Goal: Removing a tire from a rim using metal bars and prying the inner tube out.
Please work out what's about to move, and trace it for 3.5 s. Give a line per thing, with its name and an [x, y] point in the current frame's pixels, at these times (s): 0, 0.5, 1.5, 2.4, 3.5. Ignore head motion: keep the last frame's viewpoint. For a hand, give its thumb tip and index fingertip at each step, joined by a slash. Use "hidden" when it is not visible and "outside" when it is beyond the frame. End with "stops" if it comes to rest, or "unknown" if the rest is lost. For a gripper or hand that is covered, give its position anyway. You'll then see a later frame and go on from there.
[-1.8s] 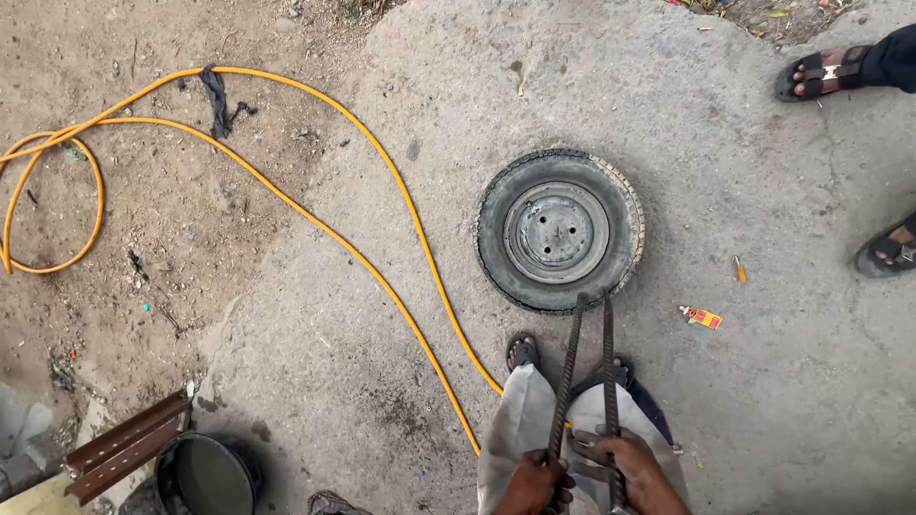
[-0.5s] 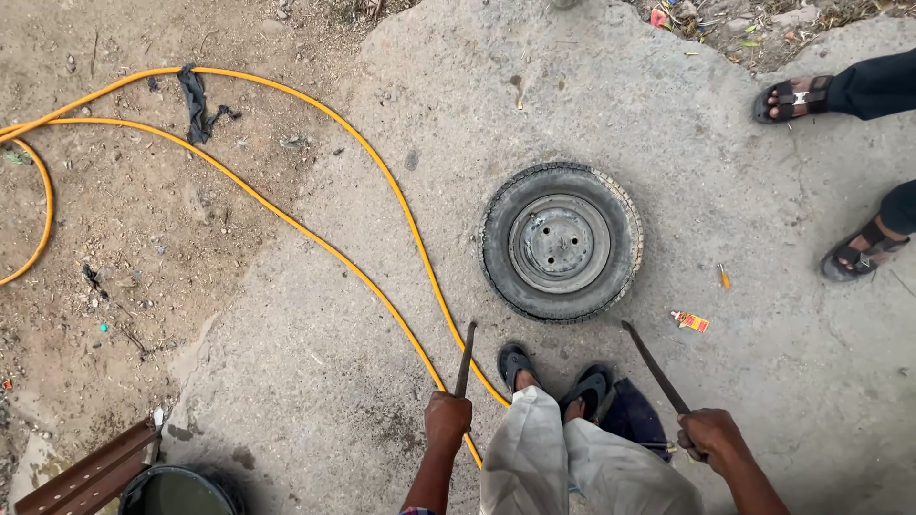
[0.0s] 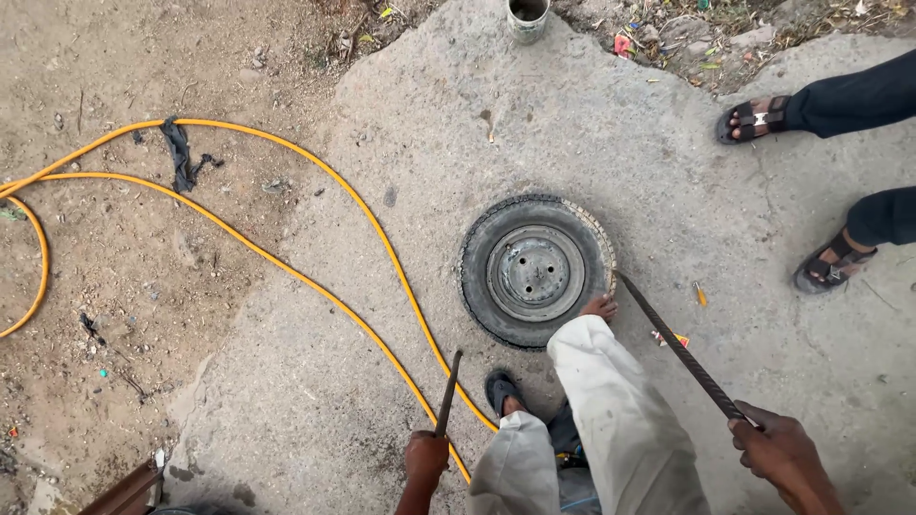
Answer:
straight ribbed metal bar: [447, 403] [436, 381] [439, 278] [521, 251] [505, 226]
ribbed metal bar with flat curved tip: [684, 355] [693, 332] [658, 383] [663, 348] [669, 358]
left hand: [439, 439]/[433, 439] [422, 424]/[415, 427] [413, 319]/[405, 314] [500, 273]/[503, 282] [484, 234]/[491, 244]
right hand: [731, 420]/[724, 413] [734, 381]/[730, 370] [677, 449]/[682, 438] [675, 411]/[684, 407] [700, 421]/[709, 421]

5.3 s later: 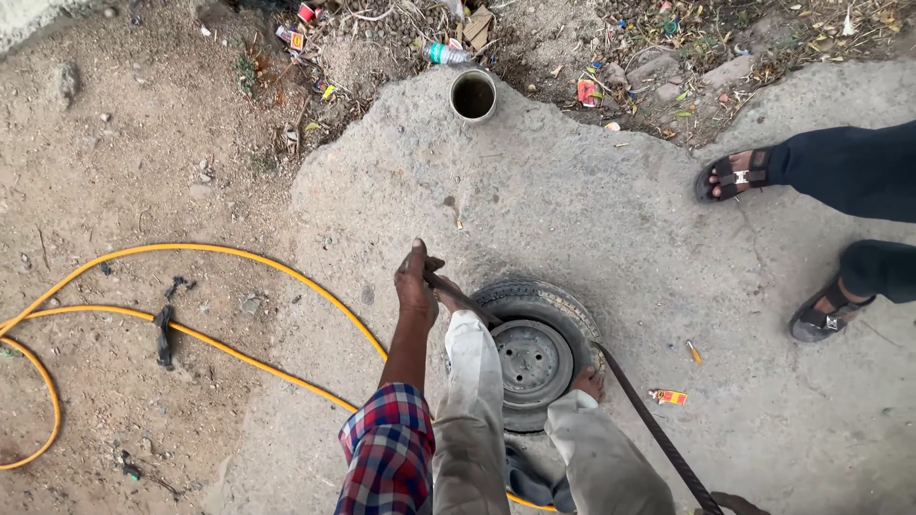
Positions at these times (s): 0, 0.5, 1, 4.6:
straight ribbed metal bar: [455, 296] [461, 322] [474, 330] [547, 392]
ribbed metal bar with flat curved tip: hidden [656, 428] [633, 378] [633, 366]
left hand: [414, 243]/[434, 263] [441, 290]/[453, 294] [488, 329]/[480, 325] [470, 367]/[458, 372]

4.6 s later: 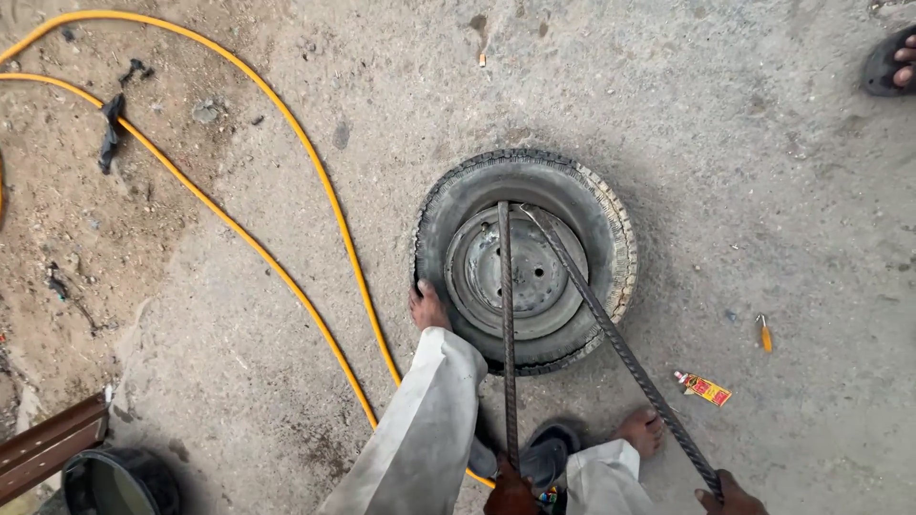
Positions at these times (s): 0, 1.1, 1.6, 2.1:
straight ribbed metal bar: [508, 340] [509, 309] [498, 229] [332, 311]
ribbed metal bar with flat curved tip: [623, 348] hidden hidden [723, 361]
left hand: [422, 278]/[408, 283] [538, 465]/[525, 459] [619, 476]/[595, 459] [457, 512]/[441, 476]

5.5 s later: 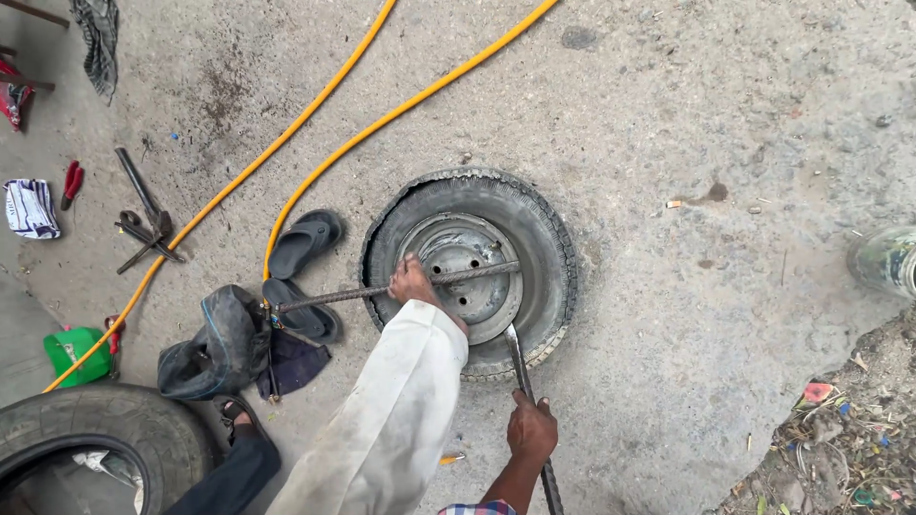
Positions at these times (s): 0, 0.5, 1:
left hand: [546, 399]/[520, 394] [554, 369]/[531, 367] [537, 382]/[515, 385]

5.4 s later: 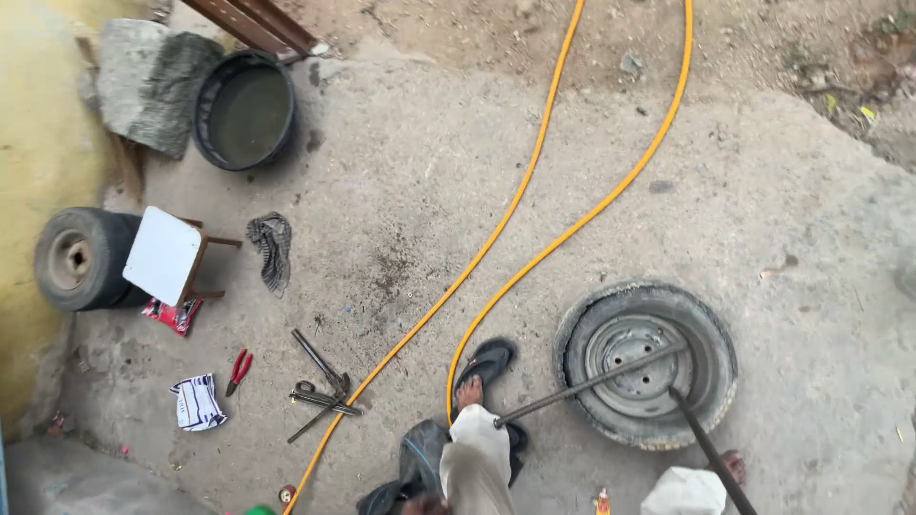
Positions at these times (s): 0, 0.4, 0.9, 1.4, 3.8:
ribbed metal bar with flat curved tip: [711, 454] [680, 433] [665, 434] [647, 461] [679, 439]
left hand: [437, 482]/[427, 478] [334, 374]/[336, 378] [310, 370]/[307, 362] [314, 336]/[309, 321] outside
right hand: [735, 492]/[743, 489] [671, 483]/[686, 479] [660, 484]/[666, 472] [619, 490]/[632, 492] [684, 497]/[685, 475]

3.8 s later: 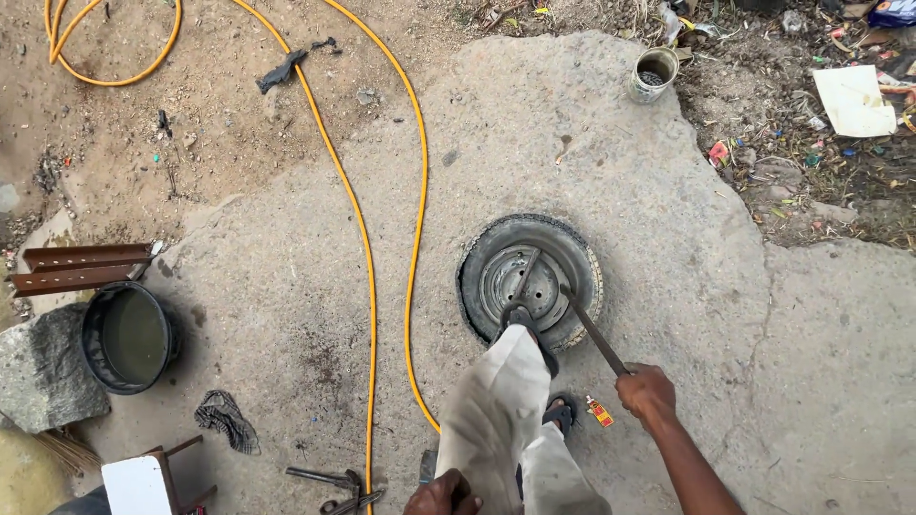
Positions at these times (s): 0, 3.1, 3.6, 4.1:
left hand: [473, 501]/[460, 498] [615, 341]/[591, 342] [613, 337]/[592, 343] [640, 392]/[615, 366]

